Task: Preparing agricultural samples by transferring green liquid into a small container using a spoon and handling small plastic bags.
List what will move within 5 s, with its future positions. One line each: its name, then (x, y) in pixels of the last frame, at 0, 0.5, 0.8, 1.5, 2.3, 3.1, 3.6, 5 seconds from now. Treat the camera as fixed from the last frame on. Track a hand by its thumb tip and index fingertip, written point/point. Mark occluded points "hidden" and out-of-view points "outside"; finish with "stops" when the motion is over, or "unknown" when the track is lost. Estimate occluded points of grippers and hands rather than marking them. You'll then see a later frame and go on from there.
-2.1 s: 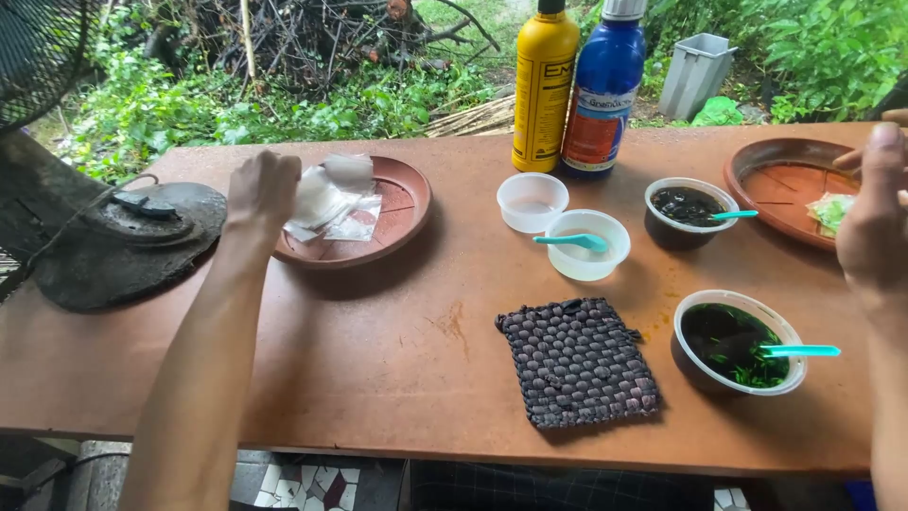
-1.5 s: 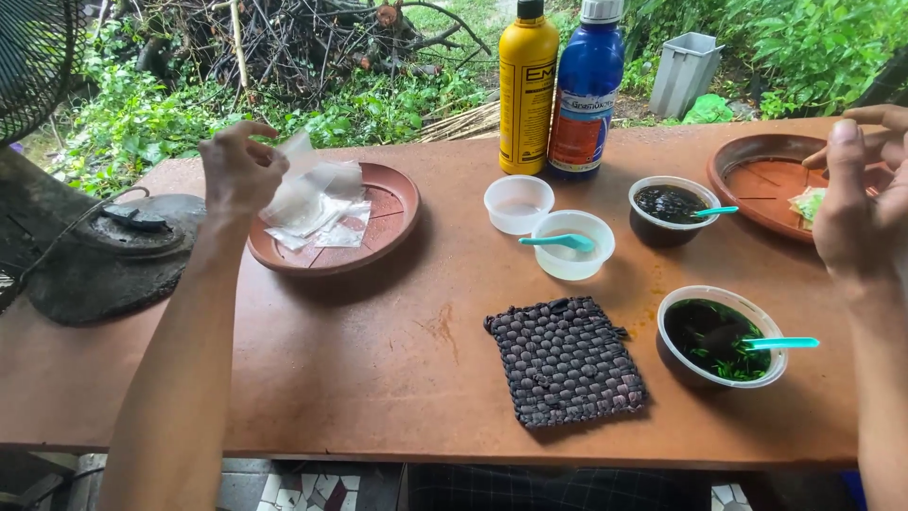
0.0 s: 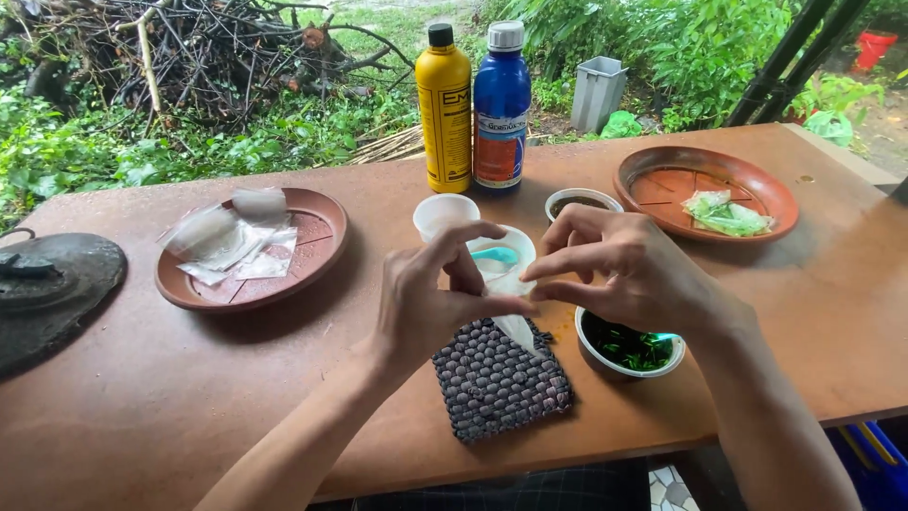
small clear plastic bag: (511, 301) (528, 282) (528, 279) (528, 260) (526, 248) (519, 286) (526, 279) (534, 268)
left hand: (528, 311)/(499, 233) (532, 334)/(510, 210) (513, 322)/(507, 219) (487, 263)/(476, 214) (492, 281)/(474, 206) (563, 310)/(532, 239) (559, 303)/(532, 241) (529, 304)/(521, 289)
right hand: (537, 300)/(521, 282) (553, 278)/(539, 272) (564, 280)/(553, 271) (560, 267)/(554, 247) (567, 265)/(557, 233) (513, 299)/(539, 272) (528, 264)/(542, 249) (566, 250)/(557, 241)

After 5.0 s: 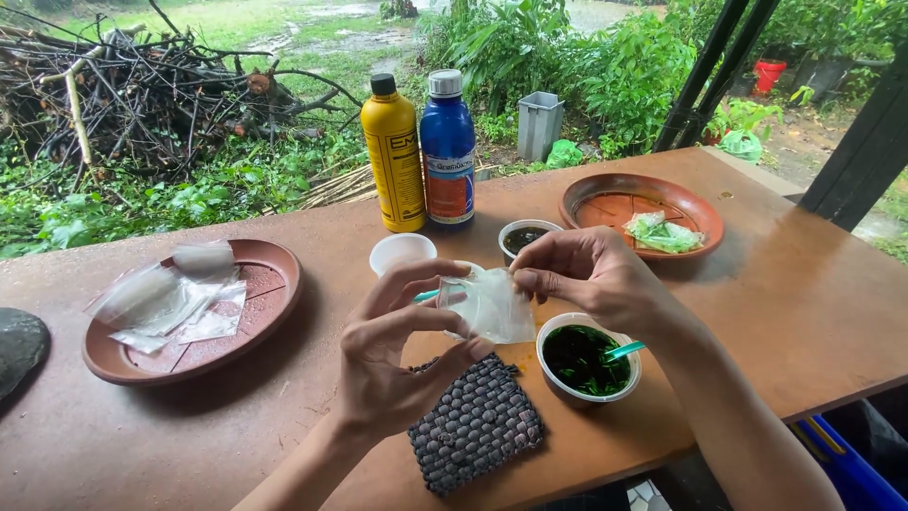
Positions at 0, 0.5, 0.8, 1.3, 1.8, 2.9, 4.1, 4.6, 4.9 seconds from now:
small clear plastic bag: (490, 305) (477, 284) (487, 300) (479, 304) (492, 324) (479, 327) (491, 355) (496, 361) (500, 360)
teal plastic soup spoon: (620, 352) (620, 352) (620, 352) (620, 352) (620, 352) (620, 352) (596, 330) (576, 316) (576, 300)
left hand: (486, 345)/(476, 330) (465, 324)/(459, 304) (473, 332)/(469, 315) (487, 338)/(471, 321) (507, 352)/(460, 271) (503, 344)/(479, 278) (520, 380)/(501, 319) stops
right hand: (519, 283)/(510, 275) (524, 305)/(500, 240) (527, 281)/(495, 249) (523, 263)/(496, 262) (506, 369)/(479, 299) (549, 316)/(520, 255) (607, 323)/(609, 325) (587, 298)/(594, 302) (583, 262)/(580, 266)

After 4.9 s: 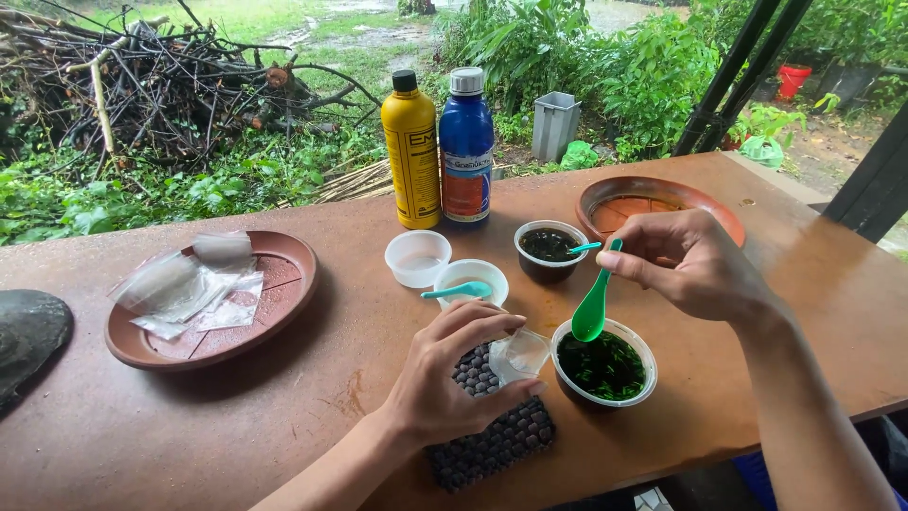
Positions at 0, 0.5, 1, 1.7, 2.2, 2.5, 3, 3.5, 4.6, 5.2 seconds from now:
teal plastic soup spoon: (594, 301) (594, 313) (588, 328) (585, 329) (587, 322) (594, 310) (582, 300) (551, 305) (600, 278) (611, 293)
left hand: (541, 383)/(521, 324) (541, 379)/(524, 321) (539, 380)/(522, 317) (542, 378)/(529, 320) (540, 375)/(525, 315) (544, 372)/(529, 311) (546, 373)/(533, 320) (545, 370)/(522, 299) (541, 372)/(520, 305) (535, 383)/(527, 331)
right hand: (603, 263)/(600, 268) (596, 264)/(603, 282) (586, 280)/(593, 292) (581, 285)/(589, 300) (586, 276)/(589, 291) (594, 264)/(601, 279) (591, 249)/(597, 268) (572, 268)/(569, 277) (623, 230)/(625, 250) (624, 244)/(626, 261)

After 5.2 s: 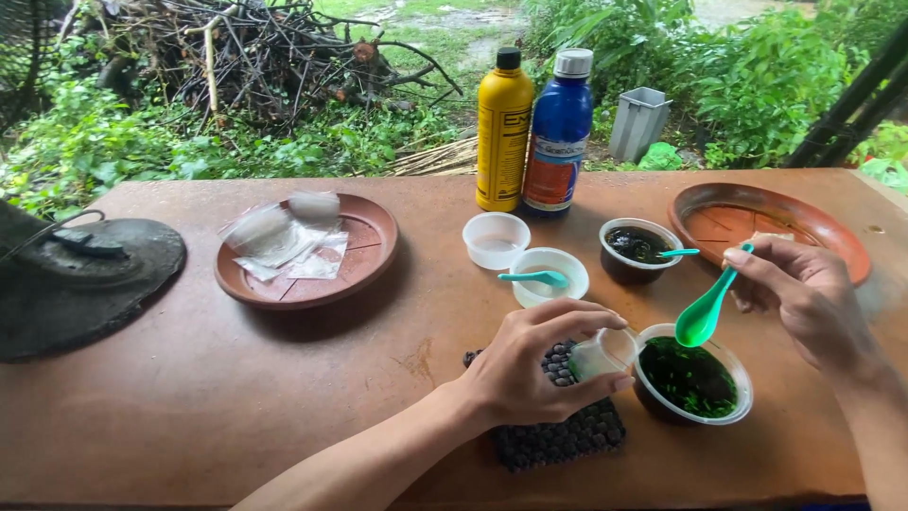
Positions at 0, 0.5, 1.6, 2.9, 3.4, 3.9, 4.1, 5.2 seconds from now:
small clear plastic bag: (602, 356) (587, 348) (573, 342) (548, 301) (529, 274) (523, 279) (506, 281) (528, 283)
teal plastic soup spoon: (708, 305) (719, 312) (702, 328) (658, 329) (614, 337) (576, 336) (564, 337) (541, 339)
large plastic tub of green liquid: (691, 379) (691, 379) (691, 379) (644, 367) (590, 370) (557, 374) (553, 372) (549, 373)
dark woven square mat: (552, 423) (552, 423) (552, 423) (540, 405) (486, 400) (452, 402) stops
left hand: (626, 382)/(624, 327) (612, 370)/(610, 312) (600, 363)/(595, 294) (569, 317)/(560, 259) (552, 290)/(535, 230) (545, 295)/(537, 233) (525, 294)/(516, 244) (536, 309)/(517, 235)
right hand: (732, 255)/(731, 274) (731, 262)/(731, 269) (695, 319)/(691, 319) (658, 325)/(650, 321) (612, 335)/(611, 337) (572, 331)/(574, 335) (565, 324)/(563, 326) (550, 328)/(545, 322)

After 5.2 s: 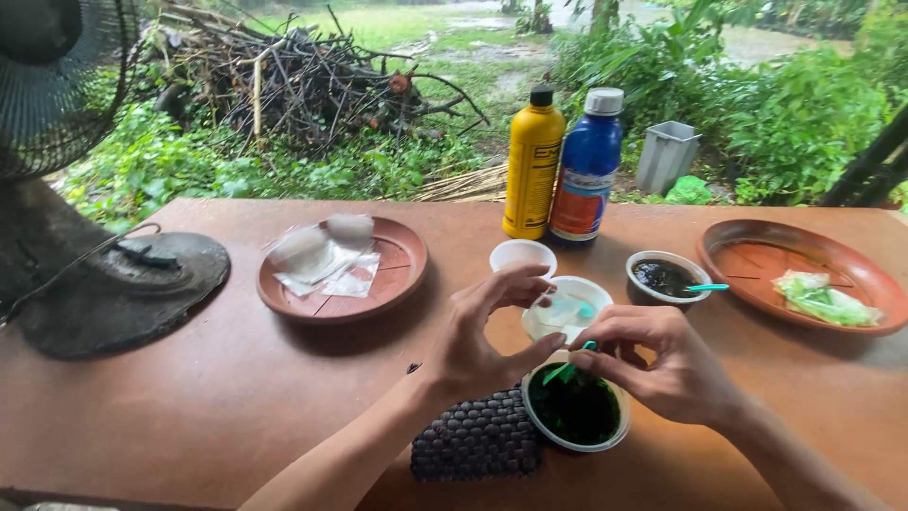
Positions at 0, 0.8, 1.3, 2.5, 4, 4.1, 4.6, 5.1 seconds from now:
small clear plastic bag: (556, 315) (541, 328) (538, 329) (544, 324) (528, 327) stops
teal plastic soup spoon: (566, 370) (582, 351) (581, 353) (580, 360) (567, 302) (583, 296) (593, 334) (579, 356)
left hand: (563, 340)/(547, 269) (553, 340)/(560, 311) (561, 349)/(552, 287) (562, 347)/(547, 269) (547, 351)/(532, 255) (544, 347)/(531, 250) (530, 335)/(521, 239) (539, 340)/(527, 248)
right hand: (576, 361)/(570, 355) (616, 301)/(605, 314) (615, 297)/(602, 314) (597, 307)/(589, 327) (611, 288)/(605, 291) (640, 274)/(635, 282) (630, 279)/(623, 302) (600, 300)/(596, 322)

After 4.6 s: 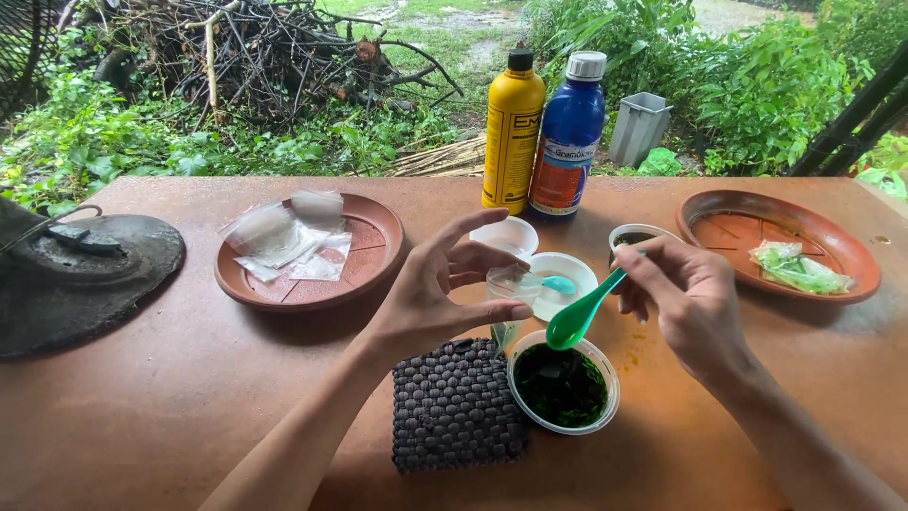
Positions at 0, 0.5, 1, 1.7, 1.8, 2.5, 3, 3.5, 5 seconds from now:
small clear plastic bag: (509, 298) (510, 304) (511, 305) (513, 315) (513, 325) (502, 350) (506, 342) (489, 310) (489, 323)
teal plastic soup spoon: (583, 311) (568, 333) (564, 341) (584, 324) (588, 319) (541, 303) (582, 286) (592, 285) (559, 340)
left hand: (521, 317)/(508, 211) (529, 321)/(514, 221) (531, 321)/(515, 219) (525, 339)/(517, 220) (522, 351)/(523, 223) (518, 358)/(526, 235) (512, 365)/(528, 233) (498, 335)/(499, 213) (496, 345)/(499, 235)
right hand: (622, 252)/(615, 276) (590, 274)/(585, 298) (577, 284)/(574, 307) (600, 268)/(602, 290) (611, 261)/(612, 288) (577, 268)/(569, 274) (647, 238)/(628, 248) (643, 234)/(626, 248) (577, 279)/(571, 301)

